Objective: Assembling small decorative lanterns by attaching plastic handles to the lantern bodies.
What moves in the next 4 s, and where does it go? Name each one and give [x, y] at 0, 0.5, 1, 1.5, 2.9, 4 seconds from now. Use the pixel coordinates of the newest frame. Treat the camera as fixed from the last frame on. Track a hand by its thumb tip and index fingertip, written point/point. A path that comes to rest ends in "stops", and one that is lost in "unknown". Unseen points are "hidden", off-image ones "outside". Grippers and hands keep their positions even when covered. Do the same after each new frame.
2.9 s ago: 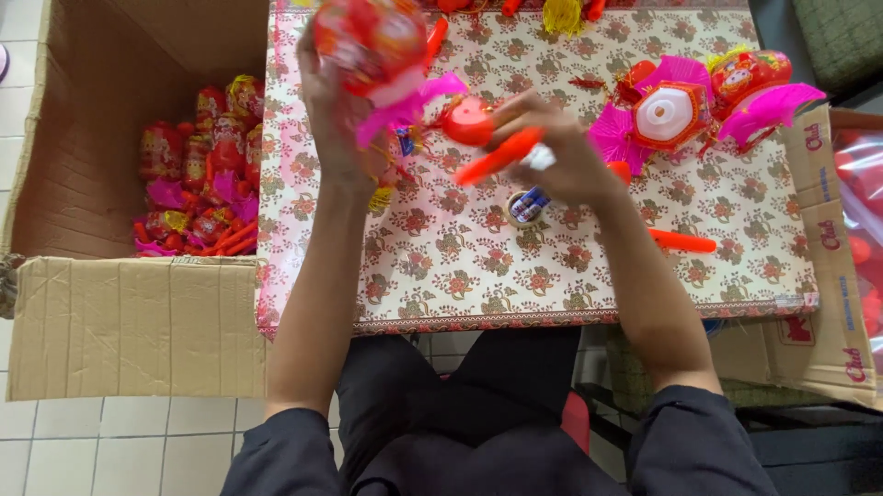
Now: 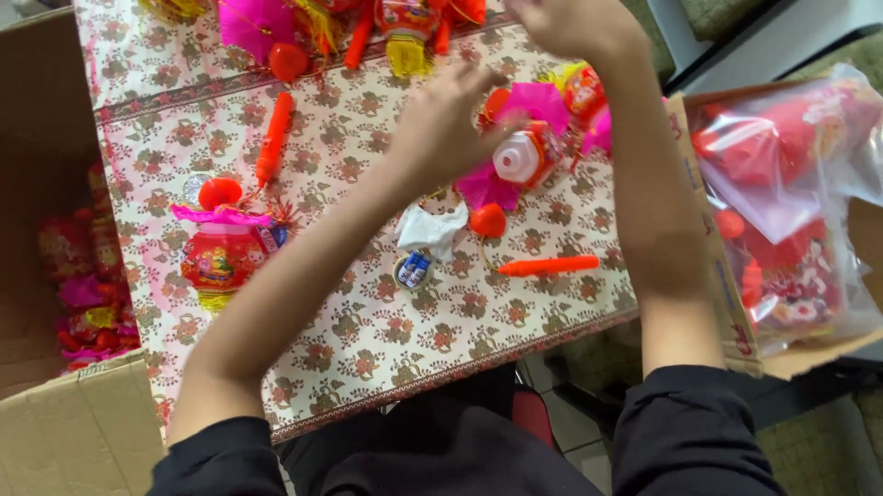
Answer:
red lantern with pink canopy and yellow tassel: [225, 252] [225, 252] [214, 254] [249, 231] [237, 308] [237, 352]
orange-red plastic handle: [275, 136] [275, 136] [275, 136] [297, 119] [364, 216] [346, 237]
left hand: [528, 120]/[509, 79] [351, 215]/[312, 203] [260, 272]/[190, 228] [206, 293]/[204, 192] [279, 322]/[199, 293] [326, 257]/[312, 242]
right hand: [507, 1]/[518, 18] [446, 207]/[437, 198] [257, 244]/[228, 218] [314, 222]/[305, 139] [356, 233]/[352, 214] [342, 256]/[336, 230]

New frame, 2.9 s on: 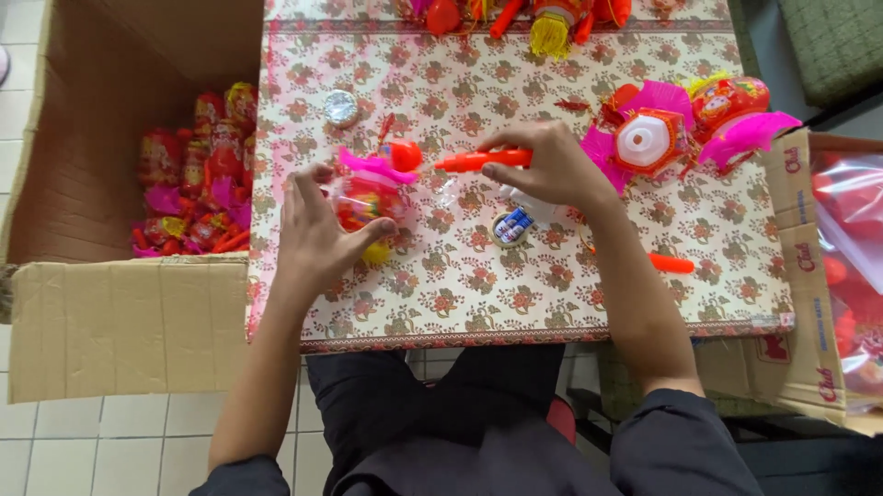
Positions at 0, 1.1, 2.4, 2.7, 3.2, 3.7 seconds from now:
red lantern with pink canopy and yellow tassel: [367, 200] [375, 225] stops
orange-red plastic handle: [484, 160] [471, 170] [466, 148] [461, 153] [463, 160] [465, 164]
left hand: [395, 226]/[332, 182] [450, 181]/[444, 162] [417, 152]/[422, 148] [427, 165]/[424, 143] [435, 169]/[431, 148] [437, 172]/[435, 151]
right hand: [479, 169]/[478, 153] [472, 179]/[471, 155] [493, 156]/[494, 130] [490, 147]/[479, 134] [481, 160]/[471, 139] [472, 176]/[470, 148]

